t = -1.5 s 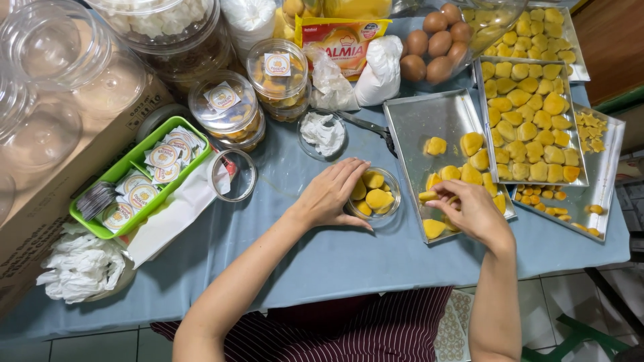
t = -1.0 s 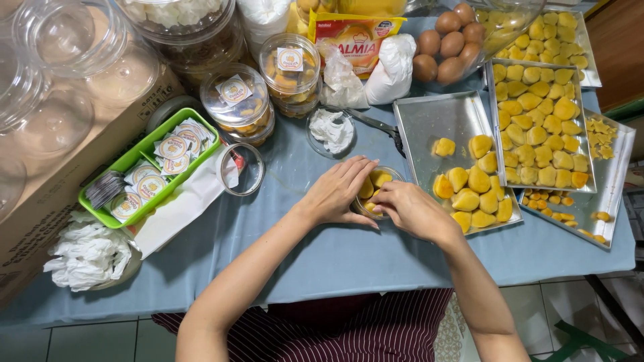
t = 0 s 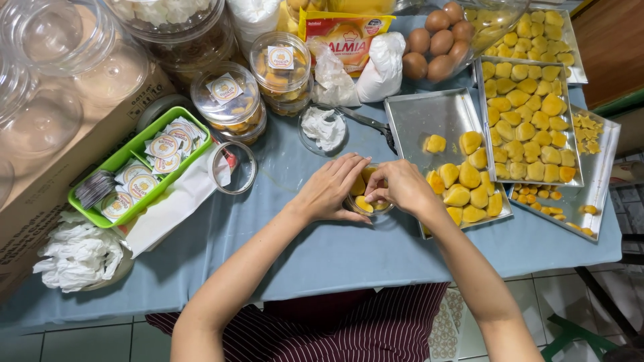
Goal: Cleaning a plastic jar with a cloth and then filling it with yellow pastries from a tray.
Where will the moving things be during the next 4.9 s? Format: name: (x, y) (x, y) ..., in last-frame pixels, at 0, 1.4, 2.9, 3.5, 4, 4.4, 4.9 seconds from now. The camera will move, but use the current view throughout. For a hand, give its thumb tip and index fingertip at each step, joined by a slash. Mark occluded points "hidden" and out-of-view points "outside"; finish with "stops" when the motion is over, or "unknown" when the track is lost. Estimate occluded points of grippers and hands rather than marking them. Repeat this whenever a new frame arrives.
yellow pastry: (435, 144) (435, 144) (435, 144) (431, 149) (384, 193) (378, 197) (377, 198)
left hand: (371, 221)/(369, 161) (373, 216)/(359, 199) (373, 217)/(360, 200) (371, 210)/(365, 199) (369, 208)/(361, 191) (370, 214)/(358, 187) (370, 215)/(363, 185)
right hand: (370, 198)/(370, 194) (382, 202)/(384, 192) (382, 198)/(379, 185) (427, 155)/(426, 140) (391, 196)/(384, 187) (386, 197)/(380, 196) (376, 199)/(373, 194)

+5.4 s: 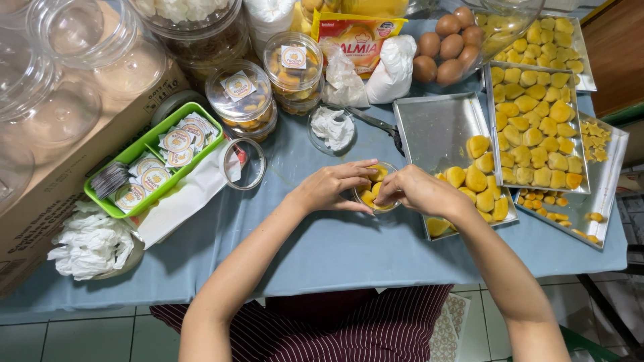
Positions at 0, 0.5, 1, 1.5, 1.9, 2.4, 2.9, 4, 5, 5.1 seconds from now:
small clear plastic jar: (377, 187) (373, 187) (361, 197) (361, 197) (360, 199) (359, 198) (362, 197) (374, 181) (368, 179) (367, 179)
yellow pastry with orange top: hidden hidden (439, 191) (374, 208) (370, 208) (368, 213) hidden hidden hidden hidden
left hand: (375, 212)/(370, 185) (378, 201)/(370, 182) (365, 164)/(369, 160) (360, 164)/(371, 166) (359, 164)/(370, 165) (359, 165)/(370, 166) (362, 166)/(366, 164) (379, 206)/(384, 175) (373, 208)/(366, 188) (371, 207)/(366, 189)
right hand: (388, 202)/(378, 207) (412, 162)/(408, 160) (428, 201)/(436, 181) (371, 205)/(365, 193) (371, 200)/(362, 197) (377, 208)/(372, 215) (366, 235)/(367, 213) (404, 214)/(392, 200) (420, 208)/(403, 200) (418, 208)/(401, 201)

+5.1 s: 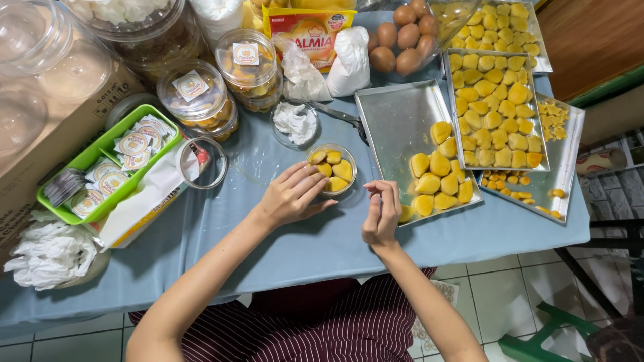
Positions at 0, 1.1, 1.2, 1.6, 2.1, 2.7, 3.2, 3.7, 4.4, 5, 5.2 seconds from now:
small clear plastic jar: (331, 170) (329, 173) (325, 175) (311, 179) stops
clear round plastic lid: (295, 127) (295, 127) (295, 127) (295, 127) (295, 127) (305, 127) (318, 87) (307, 82) (266, 79) (293, 94) (272, 105)
crumpled white wiping tissue: (295, 122) (295, 122) (295, 122) (295, 122) (291, 123) (308, 88) (330, 38) (344, 56) (281, 100) (282, 110) (271, 137)
left hand: (336, 198)/(329, 180) (342, 198)/(332, 181) (338, 203)/(322, 156) (327, 203)/(309, 142) (273, 139)/(266, 132) (294, 104)/(283, 99) (306, 47)/(305, 46) (293, 72)/(318, 34) (225, 47)/(267, 9) (272, 67)/(323, 33) (234, 74)/(290, 41)
right hand: (380, 194)/(365, 189) (371, 194)/(367, 185) (372, 194)/(374, 182) (365, 187)/(372, 174) (290, 137)/(290, 127) (307, 120)/(306, 103) (307, 63)/(312, 59) (334, 69)/(355, 70) (307, 139)/(289, 117) (271, 123)/(284, 116) (279, 143)/(276, 154)

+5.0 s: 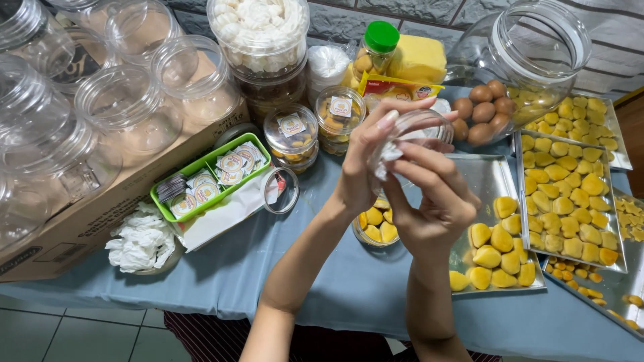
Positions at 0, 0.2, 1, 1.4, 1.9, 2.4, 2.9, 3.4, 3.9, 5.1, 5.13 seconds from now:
clear round plastic lid: (408, 146) (399, 153) (389, 164) (406, 176) (426, 169) (412, 172) (399, 160) (430, 165) (429, 183) (374, 142) (374, 138)
crumpled white wiping tissue: (387, 156) (375, 177) (375, 187) (383, 188) (437, 157) (385, 193) (425, 126) (457, 167) (452, 158) (363, 181) (360, 185)
left hand: (396, 122)/(442, 102) (375, 125)/(422, 107) (358, 150)/(410, 119) (332, 156)/(427, 136) (402, 189)/(447, 135) (374, 141)/(440, 129) (396, 147)/(406, 105) (370, 127)/(387, 159) (378, 138)/(385, 177) (347, 108)/(350, 142) (341, 107)/(342, 142)
right hand: (377, 165)/(393, 162) (385, 183)/(381, 192) (382, 191)/(387, 176) (393, 188)/(400, 179) (437, 162)/(443, 150) (398, 205)/(391, 210) (411, 189)/(406, 155) (496, 189)/(462, 159) (499, 154)/(455, 156) (377, 193)/(371, 190) (380, 194)/(375, 190)

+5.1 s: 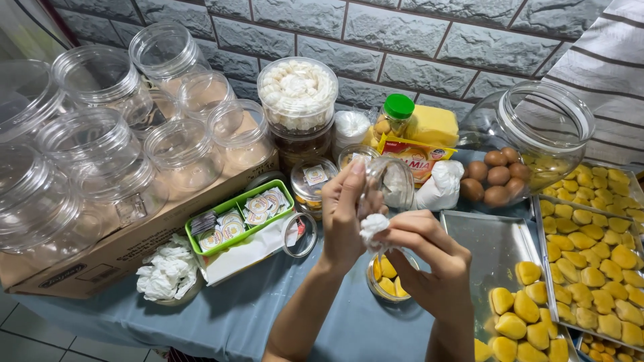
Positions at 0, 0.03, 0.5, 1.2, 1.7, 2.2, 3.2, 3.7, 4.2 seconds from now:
clear round plastic lid: (384, 196) (384, 193) (404, 206) (394, 201) (402, 198) (410, 201) (386, 212) (386, 203) (424, 224)
crumpled white wiping tissue: (374, 230) (371, 234) (416, 206) (391, 232) (405, 215) (407, 221) (453, 193) (387, 220) (450, 192)
left hand: (362, 166)/(364, 195) (358, 166)/(357, 194) (395, 180)/(394, 211) (375, 170)/(377, 203) (389, 174)/(388, 205) (401, 180)/(397, 212) (352, 165)/(345, 206) (358, 189)/(361, 220) (421, 201)/(409, 231)
right hand: (386, 242)/(382, 239) (389, 243)/(385, 239) (413, 216)/(421, 207) (406, 239)/(402, 236) (412, 226)/(414, 221) (416, 229)/(421, 228) (450, 208)/(458, 200) (385, 249)/(391, 239) (445, 210)/(453, 202)

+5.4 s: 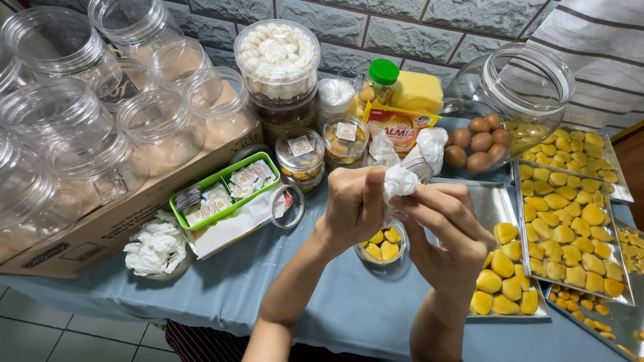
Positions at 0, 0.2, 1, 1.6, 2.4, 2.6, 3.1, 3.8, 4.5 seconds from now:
clear round plastic lid: (411, 186) (409, 189) (409, 197) (400, 174) (391, 173) (392, 167) (390, 167) (399, 168) (398, 166)
crumpled white wiping tissue: (399, 183) (430, 157) (430, 166) (416, 172) (435, 156) (421, 149) (434, 157) (428, 156) (504, 188)
left hand: (376, 179)/(377, 205) (374, 179)/(377, 219) (376, 178)/(383, 219) (339, 170)/(367, 214) (358, 125)/(360, 183) (347, 120)/(352, 179) (344, 124)/(352, 182) (371, 138)/(374, 192) (351, 125)/(350, 175)
right hand: (399, 205)/(398, 199) (439, 179)/(438, 174) (445, 181)/(436, 182) (431, 173)/(419, 159) (426, 173)/(453, 140) (401, 177)/(407, 168) (416, 172)/(422, 176) (414, 177)/(423, 158) (491, 203)/(565, 195)

